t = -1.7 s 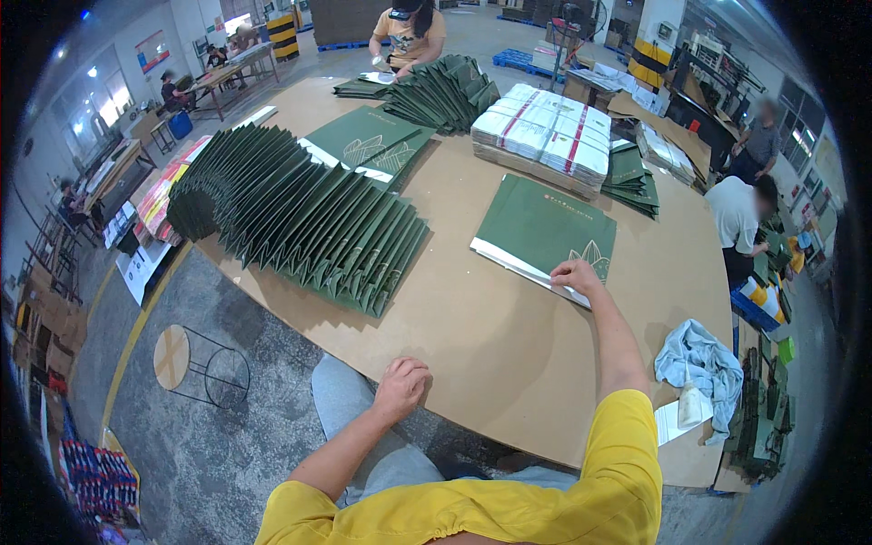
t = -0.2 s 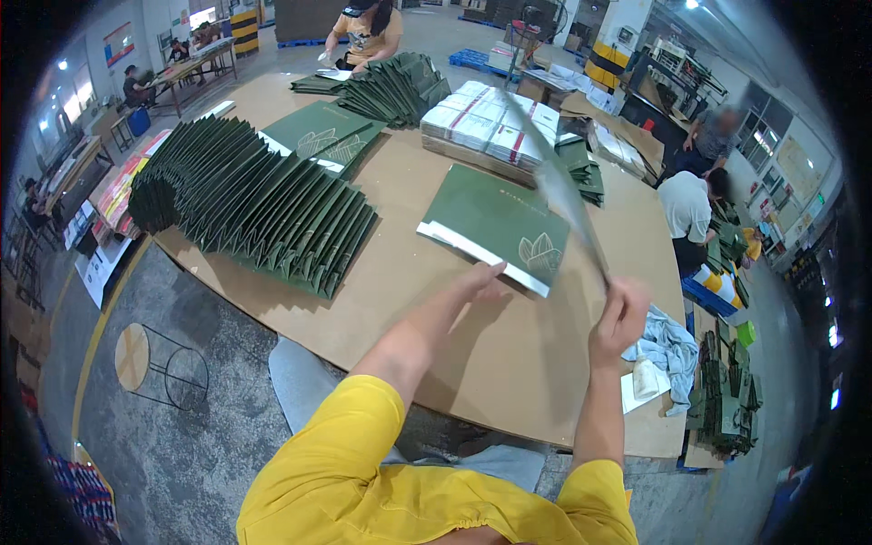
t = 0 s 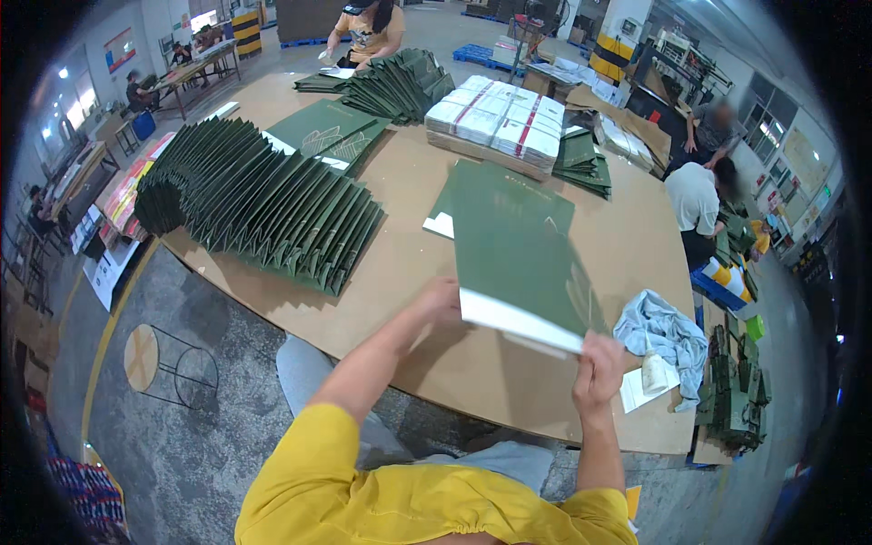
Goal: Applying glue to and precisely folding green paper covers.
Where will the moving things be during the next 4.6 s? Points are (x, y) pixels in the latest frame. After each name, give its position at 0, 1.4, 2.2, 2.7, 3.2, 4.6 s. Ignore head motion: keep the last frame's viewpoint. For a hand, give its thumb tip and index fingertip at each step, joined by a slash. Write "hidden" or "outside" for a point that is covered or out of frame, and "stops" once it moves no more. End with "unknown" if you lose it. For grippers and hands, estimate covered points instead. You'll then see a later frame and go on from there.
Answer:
green paper bag with gold leaf print: (520, 262) (465, 373) (463, 371) (463, 371) (461, 369) (465, 358)
left hand: (461, 283)/(464, 283) (446, 286)/(439, 290) (435, 278)/(429, 279) (449, 353)/(432, 316) unknown
right hand: (581, 350)/(582, 346) (514, 403)/(533, 371) (496, 367)/(529, 329) (497, 370)/(527, 325) (502, 343)/(537, 305) (525, 310)/(542, 311)

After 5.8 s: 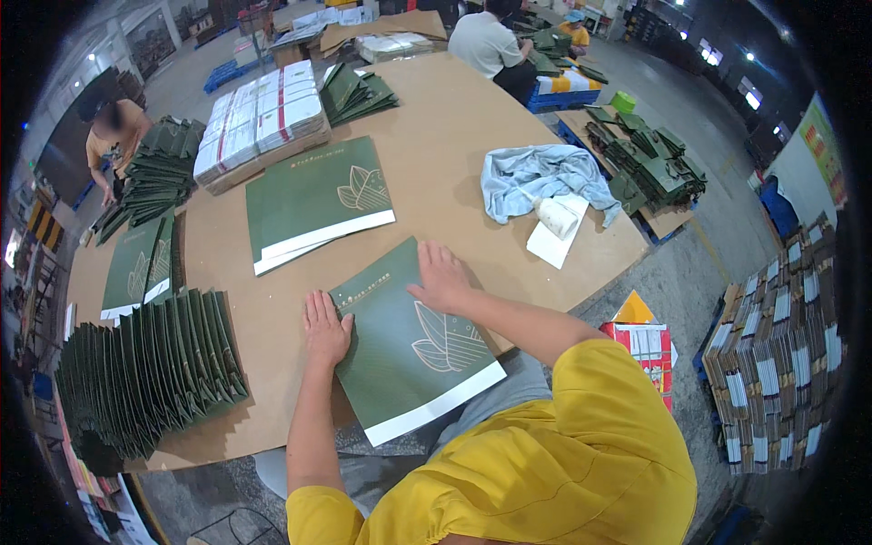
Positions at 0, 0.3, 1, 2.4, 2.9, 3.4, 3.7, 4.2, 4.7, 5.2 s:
green paper bag with gold leaf print: (409, 341) (407, 333) (386, 321) (394, 325) (394, 323) (395, 323) (389, 314) (385, 303) stops
right hand: (410, 284)/(425, 244) (458, 332)/(461, 309) (450, 313)/(440, 295) (493, 324)/(474, 324) (489, 324)/(475, 321) (492, 319)/(478, 320) (485, 304)/(472, 307) (474, 280)/(462, 279) (371, 373)/(370, 372) (352, 382)/(353, 377)

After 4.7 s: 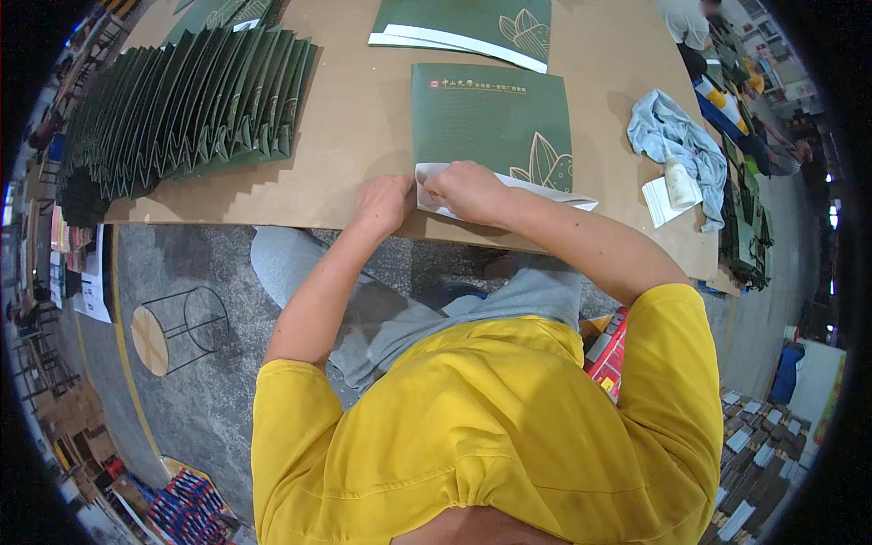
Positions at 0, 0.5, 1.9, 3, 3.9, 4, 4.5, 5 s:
light blue cloth: (677, 140) (677, 140) (677, 140) (660, 133) (665, 134) (664, 133) (667, 140) (683, 147)
left hand: (405, 195)/(406, 192) (406, 181)/(406, 175) (409, 192)/(408, 173) (704, 170)/(697, 214) (703, 190)/(695, 212) (705, 194)/(695, 213) (709, 225)/(691, 235) (639, 184)/(633, 191)
right hand: (439, 198)/(437, 197) (410, 198)/(412, 194) (444, 237)/(423, 219) (691, 216)/(695, 219) (686, 199)/(683, 193) (686, 197)/(683, 192) (693, 235)/(694, 230) (661, 233)/(662, 218)

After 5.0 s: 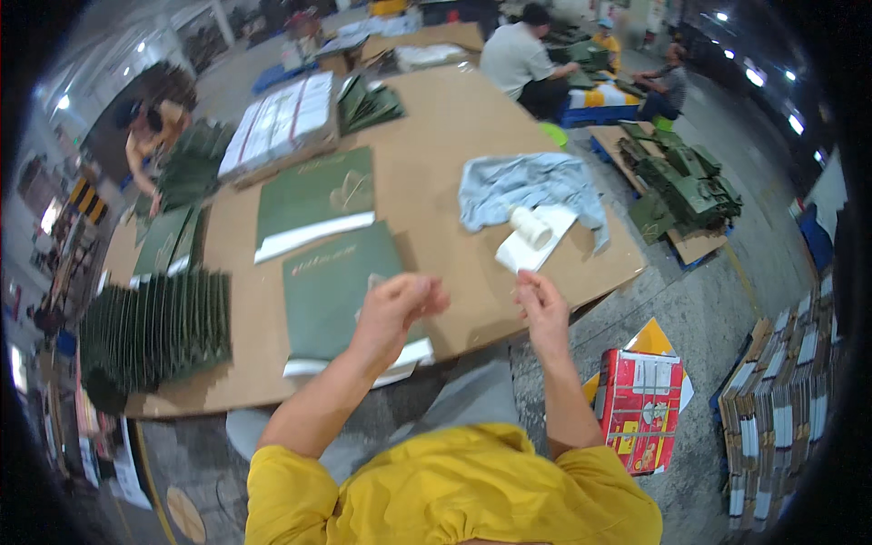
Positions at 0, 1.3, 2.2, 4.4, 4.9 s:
green paper bag with gold leaf print: (343, 300) (343, 300) (343, 300) (361, 299) (359, 301)
left hand: (422, 276)/(442, 280) (313, 397)/(363, 332) (367, 398)/(399, 347) (309, 359)/(314, 356) (300, 359)/(295, 355)
right hand: (526, 285)/(524, 270) (382, 377)/(401, 327) (397, 381)/(400, 348) (441, 301)/(440, 310) (443, 306)/(437, 311)

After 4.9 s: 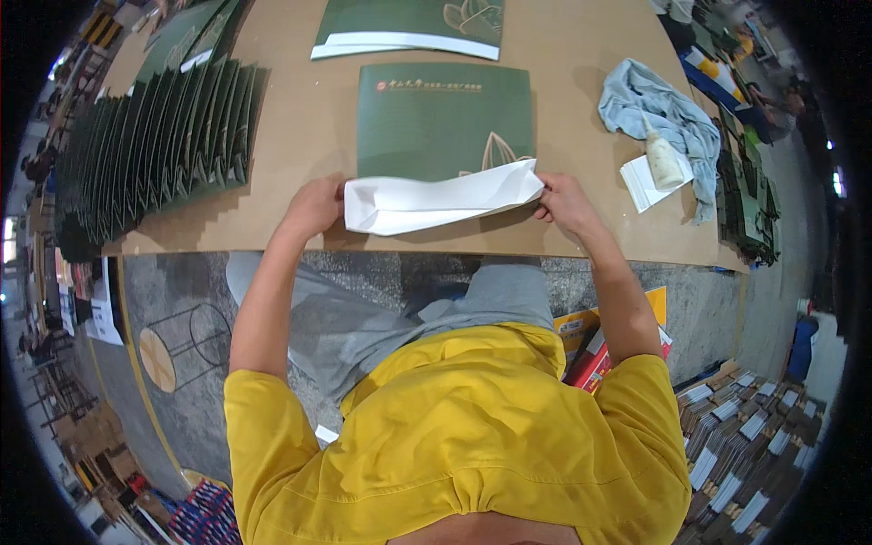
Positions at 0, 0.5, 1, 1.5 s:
green paper bag with gold leaf print: (444, 144) (449, 144) (459, 133) (455, 137)
left hand: (342, 196)/(335, 189) (491, 204)/(492, 202) (493, 195)/(494, 186) (505, 204)/(501, 195)

